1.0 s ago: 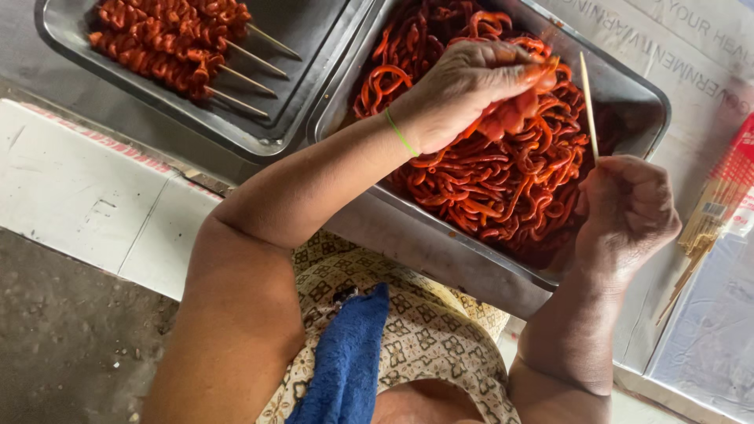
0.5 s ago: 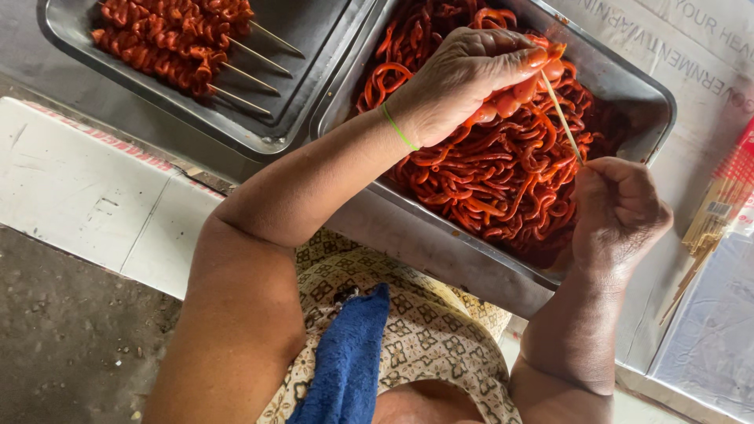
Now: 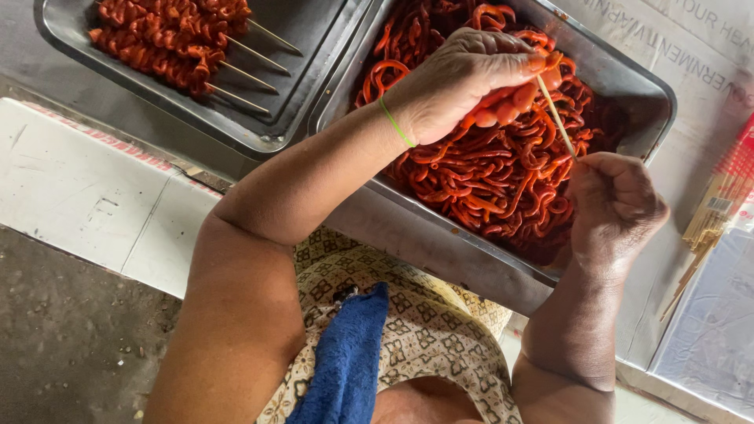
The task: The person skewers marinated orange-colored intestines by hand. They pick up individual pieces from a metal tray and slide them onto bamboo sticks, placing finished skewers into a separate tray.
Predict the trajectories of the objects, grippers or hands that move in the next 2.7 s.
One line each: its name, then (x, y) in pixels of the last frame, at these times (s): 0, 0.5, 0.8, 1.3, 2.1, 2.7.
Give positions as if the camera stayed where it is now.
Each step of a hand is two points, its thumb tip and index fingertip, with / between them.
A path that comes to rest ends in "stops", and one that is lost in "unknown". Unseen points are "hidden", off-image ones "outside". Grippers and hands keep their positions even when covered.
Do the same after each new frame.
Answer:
bamboo skewer: (556, 115) (557, 125) (577, 107) (557, 117) (563, 108) (555, 123)
orange marinated intestine strand: (540, 68) (557, 84) (565, 110) (536, 77) (563, 99) (529, 94)
left hand: (538, 59)/(554, 80) (554, 86)/(571, 87) (545, 111)/(553, 109) (540, 59)/(551, 56) (549, 104)/(556, 99) (526, 67)/(528, 71)
right hand: (585, 166)/(581, 169) (568, 171)/(569, 166) (586, 168)/(587, 164) (586, 171)/(594, 170) (576, 161)/(581, 158) (584, 168)/(598, 160)

